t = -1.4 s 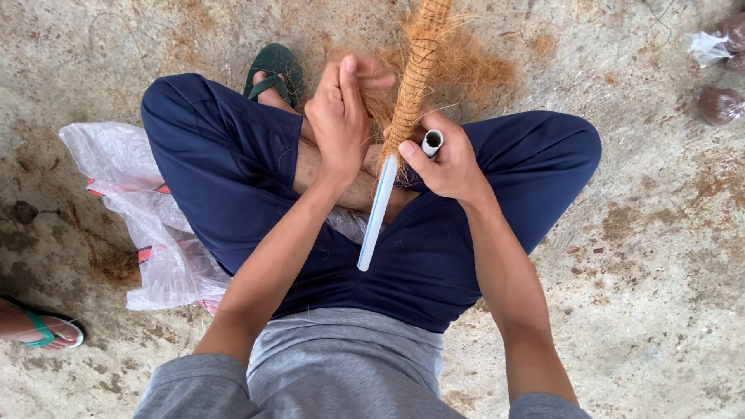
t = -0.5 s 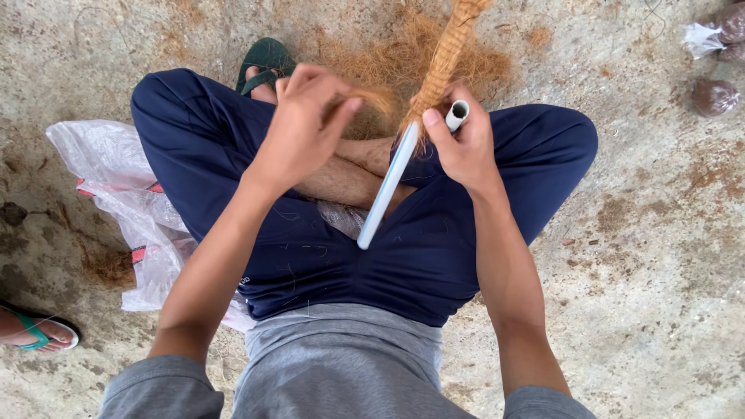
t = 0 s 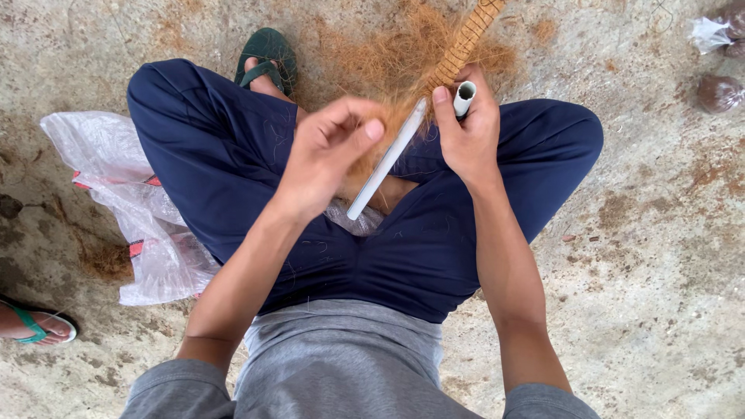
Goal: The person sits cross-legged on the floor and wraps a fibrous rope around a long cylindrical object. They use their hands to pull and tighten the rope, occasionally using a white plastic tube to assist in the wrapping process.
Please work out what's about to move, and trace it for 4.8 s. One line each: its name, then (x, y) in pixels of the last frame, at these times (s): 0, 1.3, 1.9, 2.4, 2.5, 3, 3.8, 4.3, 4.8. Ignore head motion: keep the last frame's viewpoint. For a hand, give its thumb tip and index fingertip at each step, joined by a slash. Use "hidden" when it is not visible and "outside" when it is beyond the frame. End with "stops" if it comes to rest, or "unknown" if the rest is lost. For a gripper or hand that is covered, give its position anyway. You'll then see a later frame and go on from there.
white pipe wrapped in coconut fiber: (445, 72) (429, 77) (446, 85) (443, 82) (444, 83) (447, 89) (404, 81) (399, 89) (389, 86)
short grey-white tube spool with black thread: (463, 99) (453, 112) (462, 96) (456, 98) (455, 101) (457, 108) (437, 120) (444, 113) (461, 120)
tuft of brown coconut fiber: (370, 157) (390, 140) (393, 141) (389, 146) (388, 147) (384, 152) (357, 136) (355, 132) (369, 163)
left hand: (374, 131)/(383, 123) (412, 139)/(397, 116) (413, 142)/(397, 127) (407, 137)/(402, 109) (405, 138)/(401, 109) (407, 143)/(403, 114) (381, 127)/(371, 96) (380, 124)/(375, 100) (369, 117)/(376, 108)
right hand: (439, 87)/(448, 89) (424, 100)/(423, 90) (437, 95)/(416, 92) (454, 99)/(418, 85) (440, 126)/(418, 91) (411, 120)/(414, 101) (400, 116)/(422, 106) (410, 113)/(399, 100) (408, 113)/(410, 107)

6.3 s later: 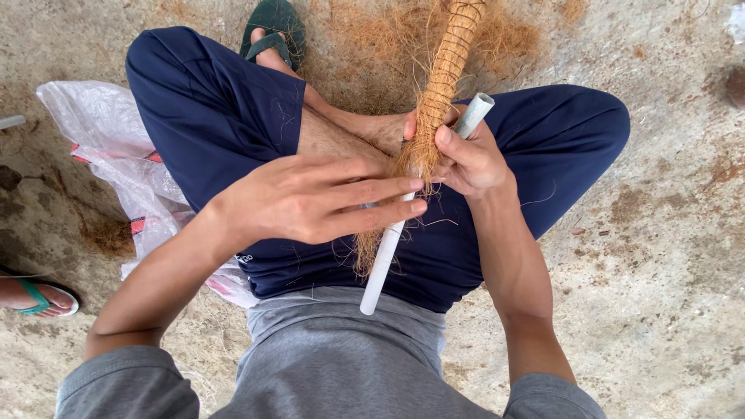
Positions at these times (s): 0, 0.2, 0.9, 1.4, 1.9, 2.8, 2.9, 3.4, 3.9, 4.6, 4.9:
white pipe wrapped in coconut fiber: (433, 111) (428, 107) (427, 89) (419, 90) (427, 93) (390, 82) (383, 80) (410, 102) (414, 105) (448, 272) (374, 290)
short grey-white tube spool with black thread: (470, 119) (466, 120) (461, 122) (461, 130) (458, 128) (413, 167) (407, 172) (432, 146) (433, 150) (398, 169) (428, 193)
tuft of brown coconut fiber: (370, 242) (379, 241) (410, 141) (409, 145) (390, 133) (367, 117) (359, 120) (372, 161) (361, 149) (348, 247) (326, 265)
left hand: (367, 202)/(419, 200) (377, 204)/(410, 200) (388, 142)/(374, 134) (389, 139)/(384, 116) (395, 142)/(388, 117) (364, 129)/(346, 106) (361, 128)/(342, 109) (362, 152)/(367, 150) (365, 164)/(368, 133) (342, 259)/(347, 244) (316, 283)/(333, 268)
right hand: (443, 129)/(412, 129) (438, 132)/(406, 136) (416, 114)/(404, 100) (418, 121)/(402, 83) (412, 122)/(397, 99) (388, 158)/(405, 157) (380, 156)/(399, 148) (388, 148)/(371, 110) (385, 151)/(379, 129) (381, 188)/(402, 206) (403, 216)/(429, 234)

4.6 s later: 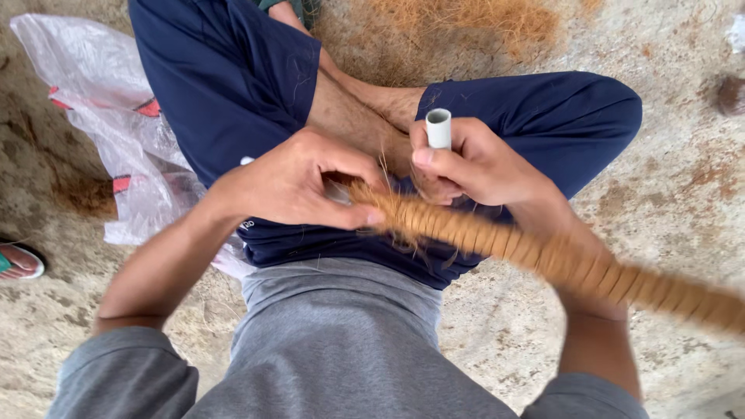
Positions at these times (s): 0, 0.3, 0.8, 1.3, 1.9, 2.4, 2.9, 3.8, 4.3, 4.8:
white pipe wrapped in coconut fiber: (489, 239) (405, 255) (386, 203) (428, 110) (445, 113) (426, 78) (401, 74) (408, 71) (402, 79) (414, 57)
short grey-white tube spool with black thread: (439, 134) (464, 162) (416, 200) (415, 252) (450, 168) (442, 148) (450, 150) (435, 117) (431, 127) (414, 108)
tuft of brown coconut fiber: (384, 209) (355, 228) (362, 189) (372, 140) (384, 152) (378, 117) (363, 113) hidden hidden hidden
left hand: (379, 221)/(383, 206) (345, 246)/(360, 232) (384, 205)/(374, 189) (381, 151)/(376, 108) (357, 153)/(376, 145) (374, 138)/(364, 131) (360, 122)/(358, 122) (361, 119)/(375, 132) (348, 123)/(370, 160) (356, 113)/(370, 127)
right hand: (421, 151)/(436, 173) (435, 184)/(459, 204) (408, 217)/(417, 220) (397, 204)/(413, 208) (400, 154)/(401, 117) (398, 126)/(405, 115) (398, 133)/(414, 148) (389, 114)/(389, 116) (388, 134)/(379, 110) (377, 113)/(388, 104)

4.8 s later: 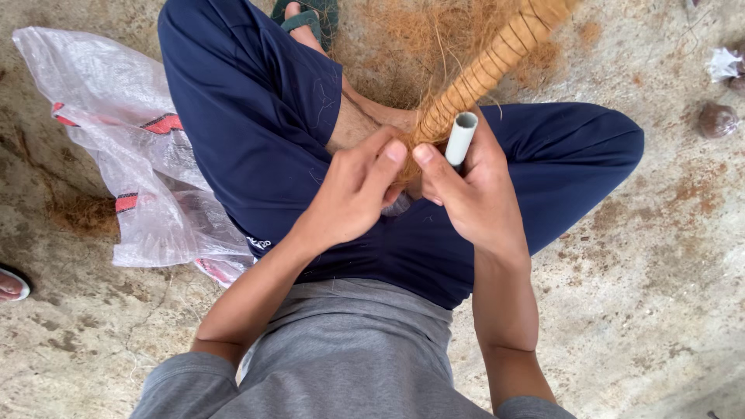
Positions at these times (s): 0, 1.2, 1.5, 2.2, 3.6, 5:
white pipe wrapped in coconut fiber: (461, 93) (462, 111) (432, 99) (438, 110) (609, 278) outside
short grey-white tube spool with black thread: (460, 141) (471, 149) (474, 140) (455, 148) (481, 311) outside
left hand: (402, 144)/(408, 155) (398, 155)/(413, 171) (387, 145)/(412, 166) (382, 148)/(392, 201) (409, 352)/(408, 331) (142, 264)/(186, 240)
right hand: (425, 144)/(432, 135) (431, 159)/(433, 152) (439, 162)/(434, 152) (424, 164)/(418, 161) (440, 310)/(439, 298) outside

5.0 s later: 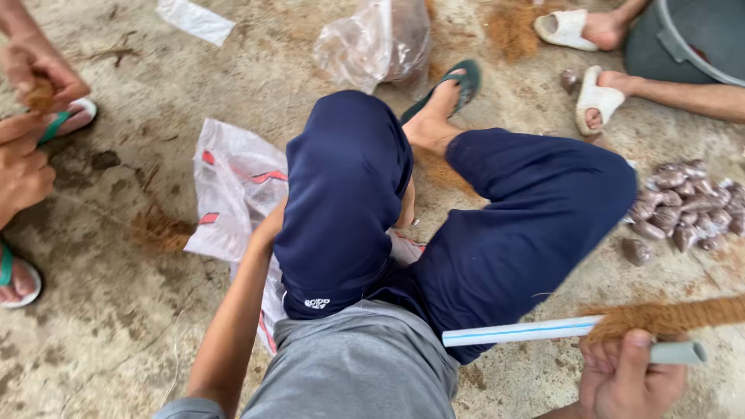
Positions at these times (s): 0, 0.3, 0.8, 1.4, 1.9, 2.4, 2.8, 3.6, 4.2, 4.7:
white pipe wrapped in coconut fiber: (652, 320) (636, 296) (694, 176) outside (483, 26) (480, 22) (490, 16) (483, 28) (481, 36) (486, 37)
short grey-white tube spool with black thread: (672, 354) (674, 329) (695, 215) (521, 28) (515, 29) (506, 38) (507, 19) (501, 35) (504, 37) (498, 48)
left hand: (299, 159)/(317, 164) (205, 160)/(229, 154) (580, 143)/(578, 102) (493, 38)/(487, 31) (473, 53)/(472, 51) (457, 55)/(474, 64) (469, 47)/(476, 49) (459, 55)/(480, 66) (463, 56)/(473, 75) (459, 56)/(474, 77)
right hand: (639, 331)/(627, 347) (640, 309)/(629, 317) (648, 201)/(643, 193) (496, 38)/(493, 28) (493, 42)/(490, 41) (479, 43)/(479, 39) (485, 27)/(482, 27) (484, 49)/(469, 42) (485, 51)/(489, 56) (480, 61)/(473, 61)

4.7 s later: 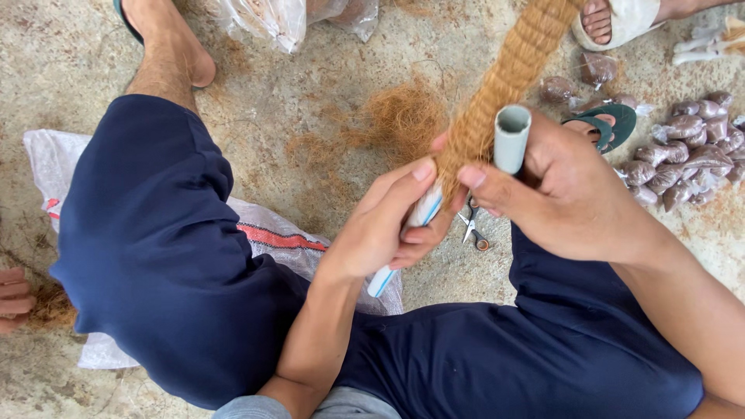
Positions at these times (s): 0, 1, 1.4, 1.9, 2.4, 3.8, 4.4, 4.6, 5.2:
white pipe wrapped in coconut fiber: (487, 107) (484, 104) (467, 105) (468, 117) (489, 110) (528, 114) (502, 108) (470, 95) outside
short grey-white tube spool with black thread: (510, 141) (512, 148) (537, 117) (502, 158) (546, 132) (583, 123) (562, 121) (526, 129) (493, 112)
left hand: (429, 156)/(458, 186) (431, 165)/(456, 204) (439, 158)/(467, 176) (419, 169)/(435, 222) (449, 166)/(477, 178) (506, 208)/(485, 164) (473, 181)/(461, 156) (463, 168)/(443, 149) (439, 186)/(421, 150)
right hand: (470, 173)/(457, 149) (475, 185)/(473, 169) (499, 152)/(487, 141) (472, 196)/(442, 155) (506, 167)/(494, 171) (527, 146)/(492, 146) (510, 148)/(508, 167) (489, 164)/(487, 153) (470, 157)/(447, 109)

